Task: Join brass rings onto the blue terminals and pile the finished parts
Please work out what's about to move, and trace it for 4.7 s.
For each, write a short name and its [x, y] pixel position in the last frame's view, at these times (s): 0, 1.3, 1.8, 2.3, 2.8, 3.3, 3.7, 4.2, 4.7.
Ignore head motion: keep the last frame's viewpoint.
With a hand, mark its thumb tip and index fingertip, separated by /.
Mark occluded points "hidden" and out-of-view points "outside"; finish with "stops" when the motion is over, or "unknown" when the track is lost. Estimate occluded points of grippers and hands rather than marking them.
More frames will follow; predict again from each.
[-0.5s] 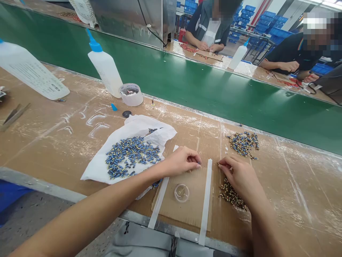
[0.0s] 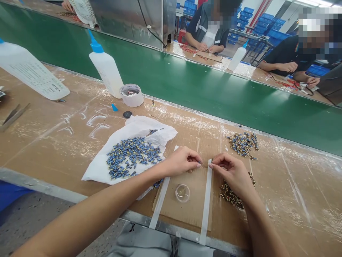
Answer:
small brass ring: [211, 163] [206, 158] [205, 158] [204, 161] [202, 163] [201, 164] [203, 159] [203, 158] [201, 163]
left hand: [201, 167]/[203, 167] [201, 162]/[205, 162] [201, 162]/[201, 165] [198, 162]/[196, 165] [196, 164]/[195, 168] [196, 164]/[196, 168] [199, 161]/[196, 167] [199, 160]/[194, 166] [193, 166]/[193, 170]
right hand: [211, 165]/[214, 166] [207, 160]/[206, 160] [206, 161]/[206, 161] [204, 162]/[205, 165] [202, 165]/[203, 169] [202, 164]/[202, 168] [204, 160]/[203, 161] [205, 160]/[203, 161] [201, 164]/[201, 170]

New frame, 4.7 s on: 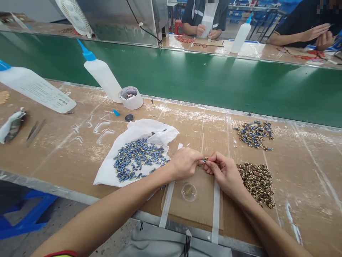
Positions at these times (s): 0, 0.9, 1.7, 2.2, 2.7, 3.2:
right hand: [206, 161]/[208, 167] [208, 162]/[204, 159] [208, 158]/[206, 160] [208, 162]/[210, 168] [209, 159]/[208, 162] [208, 160]/[210, 166]

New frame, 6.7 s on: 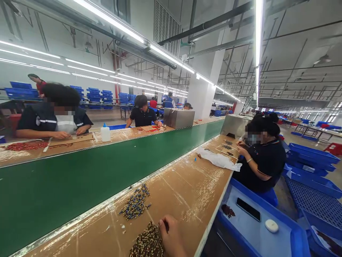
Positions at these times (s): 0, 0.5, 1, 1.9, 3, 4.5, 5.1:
right hand: [160, 220]/[160, 229] [161, 234]/[162, 240] [166, 236]/[167, 238] outside outside outside outside

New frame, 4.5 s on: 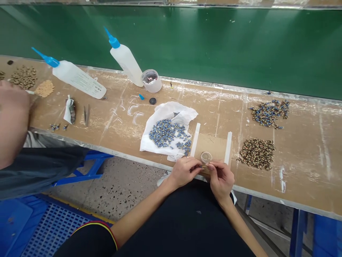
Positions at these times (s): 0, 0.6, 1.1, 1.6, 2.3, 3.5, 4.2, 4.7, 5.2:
small blue terminal: [203, 166] [200, 168] [198, 166] [199, 154] [237, 142] [240, 145] [246, 178] [241, 162] [242, 153]
small brass ring: hidden hidden hidden hidden [254, 144] [245, 144] [246, 171] [244, 159] [245, 152]
left hand: [202, 168]/[202, 168] [201, 169]/[200, 169] [198, 165]/[197, 166] [200, 156]/[201, 155] [239, 146]/[237, 141] [240, 145]/[243, 146] [251, 175]/[237, 182] [249, 167]/[240, 164] [242, 158]/[245, 156]
right hand: [210, 166]/[209, 166] [216, 162]/[215, 162] [236, 161]/[235, 155] [237, 158]/[232, 155] [259, 149]/[248, 138] [248, 148]/[245, 151] [244, 173]/[251, 186] [246, 164]/[249, 167] [246, 158]/[251, 160]

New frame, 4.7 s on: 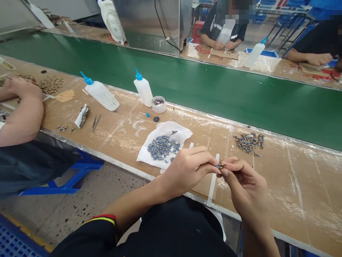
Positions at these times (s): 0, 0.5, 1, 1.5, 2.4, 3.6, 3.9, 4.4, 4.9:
small blue terminal: [218, 167] [219, 162] [218, 164] [219, 165] [220, 167] [211, 161] [212, 167] stops
small brass ring: [221, 167] [223, 162] [222, 164] [225, 170] [224, 168] [215, 162] [215, 168] [216, 165] [217, 167]
left hand: [222, 170]/[218, 170] [218, 164]/[221, 164] [216, 163]/[215, 167] [215, 166]/[214, 176] [221, 170]/[218, 173] [212, 161]/[207, 169] [217, 167]/[206, 183] [212, 165]/[207, 175] [214, 168]/[209, 175]
right hand: [223, 170]/[224, 172] [223, 167]/[225, 168] [223, 168]/[223, 166] [223, 172]/[226, 178] [226, 170]/[225, 172] [217, 165]/[217, 161] [217, 171]/[214, 169] [217, 170]/[215, 165] [217, 173]/[217, 169]

